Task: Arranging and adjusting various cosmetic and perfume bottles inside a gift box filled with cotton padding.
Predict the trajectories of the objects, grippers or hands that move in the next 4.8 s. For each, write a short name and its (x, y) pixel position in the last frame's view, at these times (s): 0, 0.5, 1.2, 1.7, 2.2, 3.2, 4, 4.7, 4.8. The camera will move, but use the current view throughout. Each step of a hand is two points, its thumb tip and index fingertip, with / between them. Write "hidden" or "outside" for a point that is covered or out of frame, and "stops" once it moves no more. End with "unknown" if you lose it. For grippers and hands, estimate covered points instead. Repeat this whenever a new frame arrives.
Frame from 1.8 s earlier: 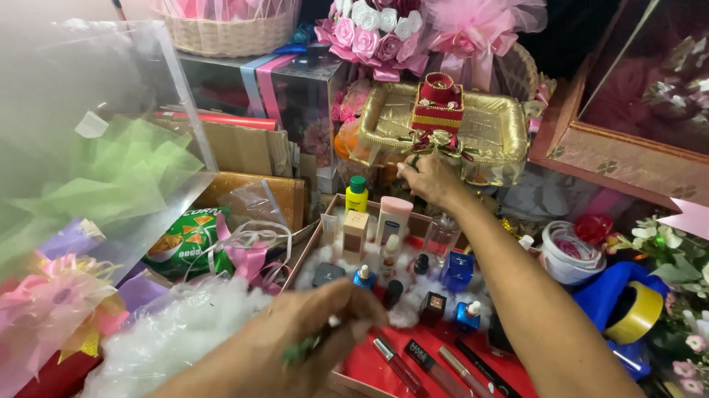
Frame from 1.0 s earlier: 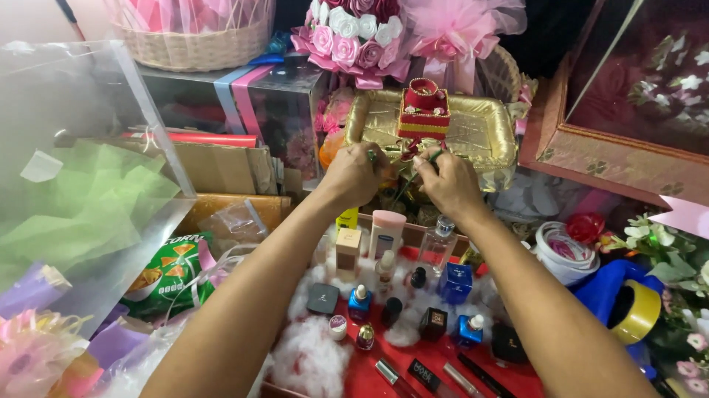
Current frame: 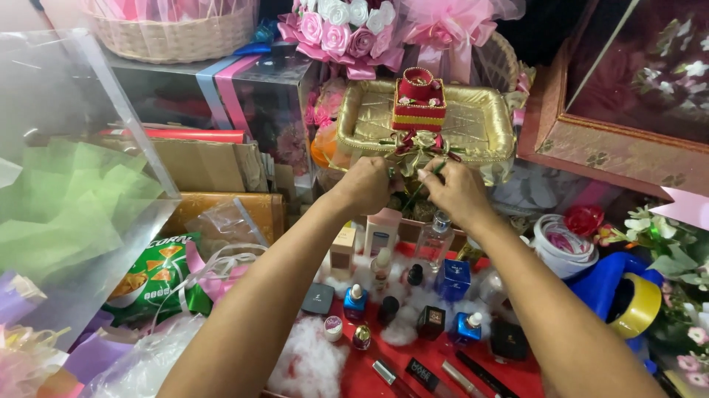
green floral stick: (391, 172) (388, 178) (385, 179) (387, 178) (389, 165) (369, 142) outside outside outside
green floral stick: (428, 180) (425, 180) (424, 171) (424, 181) (418, 182) (469, 219) (262, 373) outside outside
left hand: (393, 185)/(394, 179) (382, 198)/(376, 190) (378, 198)/(373, 189) (380, 196)/(373, 192) (379, 182)/(374, 177) (344, 174)/(369, 179) outside/(218, 370) outside outside/(184, 395)
right hand: (423, 177)/(424, 182) (422, 180)/(419, 185) (416, 175)/(416, 175) (420, 188)/(419, 192) (412, 192)/(409, 197) (496, 190)/(474, 208) (228, 379)/(229, 383) (299, 375)/(289, 381) (315, 375)/(307, 375)

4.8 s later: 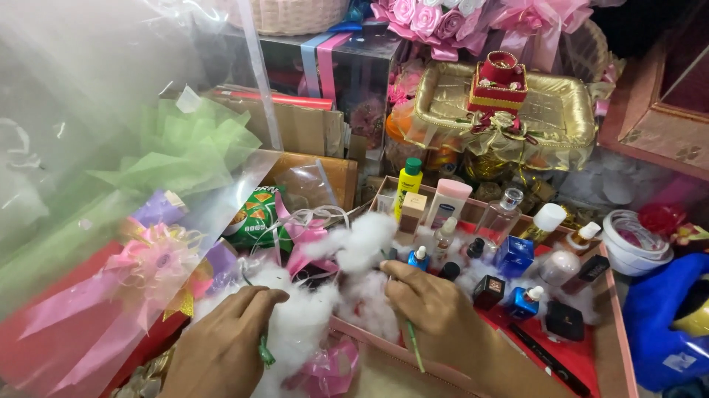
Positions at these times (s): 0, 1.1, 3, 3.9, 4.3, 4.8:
green floral stick: (263, 341) (447, 299) (439, 338) (458, 374) (482, 348) (496, 347)
green floral stick: (405, 317) (519, 372) hidden (551, 328) (538, 340) (547, 340)
large white cotton clump: (359, 241) (471, 337) (506, 359) (490, 351) (483, 345) (476, 332)
left hand: (240, 342)/(280, 300) (440, 305)/(470, 290) (462, 340)/(476, 351) outside/(489, 374) (477, 394)/(481, 375) (487, 394)/(484, 384)
right hand: (397, 293)/(390, 292) outside unknown

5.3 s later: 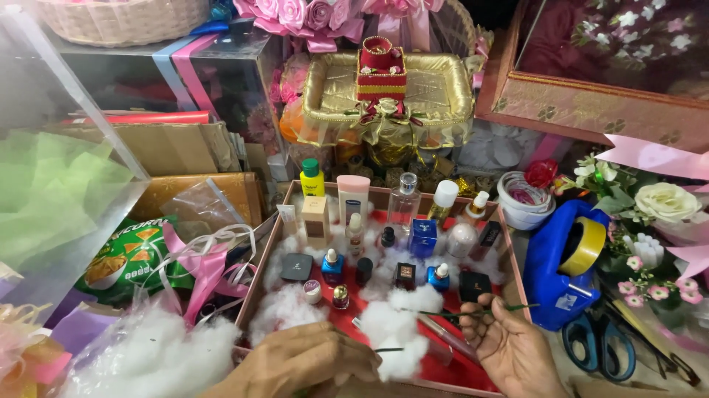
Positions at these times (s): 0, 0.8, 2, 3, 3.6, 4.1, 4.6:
green floral stick: (379, 350) (315, 350) (343, 330) (325, 320) (312, 317) (316, 146) (351, 112)
green floral stick: (471, 313) (486, 308) (463, 295) (443, 304) (468, 264) (479, 193) (475, 141)
large white cotton clump: (397, 328) (393, 326) (377, 341) (371, 344) (356, 328) stops
small white cotton tuft: hidden hidden hidden hidden (373, 282) (402, 188) (390, 161)
left hand: (348, 385)/(375, 376) (328, 360)/(356, 349) (338, 331)/(371, 327) (333, 316)/(351, 321) (334, 307)/(364, 306) (349, 146)/(365, 144) (363, 110)/(372, 104)
right hand: (495, 302)/(482, 298) (523, 295)/(504, 295) (467, 281)/(453, 289) (459, 282)/(451, 295) (482, 250)/(466, 255) (525, 188)/(510, 189) (492, 125)/(477, 131)

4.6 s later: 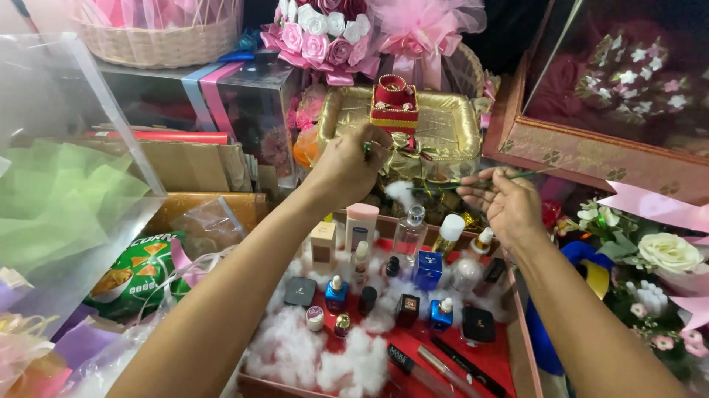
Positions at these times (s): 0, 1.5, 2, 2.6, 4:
green floral stick: (368, 148) (382, 177) hidden hidden (277, 393)
green floral stick: (483, 181) (404, 225) (390, 235) (398, 223) (390, 271)
small white cotton tuft: (400, 195) hidden hidden hidden (382, 250)
left hand: (379, 148)/(388, 142) (381, 195)/(376, 191) (378, 194)/(371, 189) (374, 198)/(373, 194) (302, 357)/(333, 342)
right hand: (501, 167)/(486, 172) (393, 222)/(393, 230) (385, 239)/(385, 244) (387, 228)/(388, 235) (380, 273)/(379, 286)

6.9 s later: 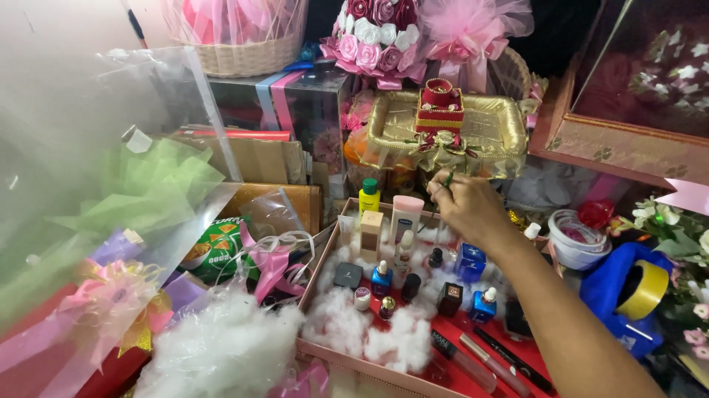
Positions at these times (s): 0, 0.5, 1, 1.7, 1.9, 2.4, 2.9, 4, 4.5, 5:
green floral stick: hidden hidden outside (281, 366) (320, 356) (356, 365) (349, 343) (330, 348) (323, 343) (309, 328)
green floral stick: (446, 181) (434, 198) (513, 200) (499, 328) (462, 339) (456, 336) (454, 338) (446, 343) (436, 339) (429, 338)
large white cotton clump: (399, 341) (399, 341) (399, 341) (399, 341) (399, 341) (388, 353) (379, 354) (373, 354) (363, 350) (352, 351)
right hand: (430, 187)/(429, 199) (431, 207)/(430, 199) (499, 191)/(487, 187) (492, 319)/(482, 304) (460, 331)/(450, 320) (462, 320)/(451, 313) (463, 320)/(458, 325) (442, 333)/(424, 348) (444, 324)/(440, 327) (433, 326)/(426, 334)

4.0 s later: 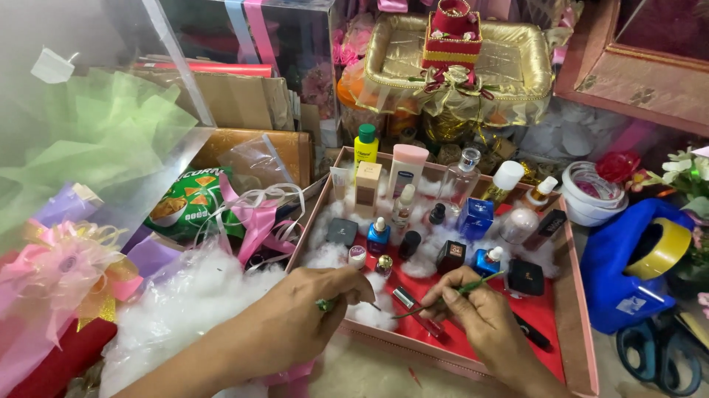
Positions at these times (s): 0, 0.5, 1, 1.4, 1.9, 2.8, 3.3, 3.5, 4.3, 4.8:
green floral stick: (326, 305) (318, 298) (303, 282) (306, 284) (307, 287) (314, 298) (316, 308) (314, 319) (309, 314) (302, 307)
green floral stick: (449, 296) (437, 291) (429, 290) (431, 293) (458, 289) (435, 302) (415, 278) (426, 274) (413, 280) (448, 274)
large white cotton clump: (371, 307) (360, 301) (348, 302) (350, 310) (354, 295) (360, 301) (359, 299) (357, 297) (353, 290) (360, 291)
left hand: (342, 293)/(366, 298) (323, 295)/(350, 296) (316, 277)/(335, 285) (318, 285)/(338, 295) (320, 282)/(338, 294) (325, 293)/(349, 296) (327, 303)/(346, 306) (323, 312)/(344, 311) (322, 308)/(341, 309) (313, 301)/(337, 300)
right hand: (445, 287)/(424, 301) (446, 276)/(441, 279) (434, 278)/(426, 286) (437, 280)/(430, 287) (489, 279)/(480, 279) (437, 299)/(419, 309) (411, 273)/(401, 285) (428, 268)/(421, 272) (432, 275)/(424, 275) (484, 271)/(473, 270)

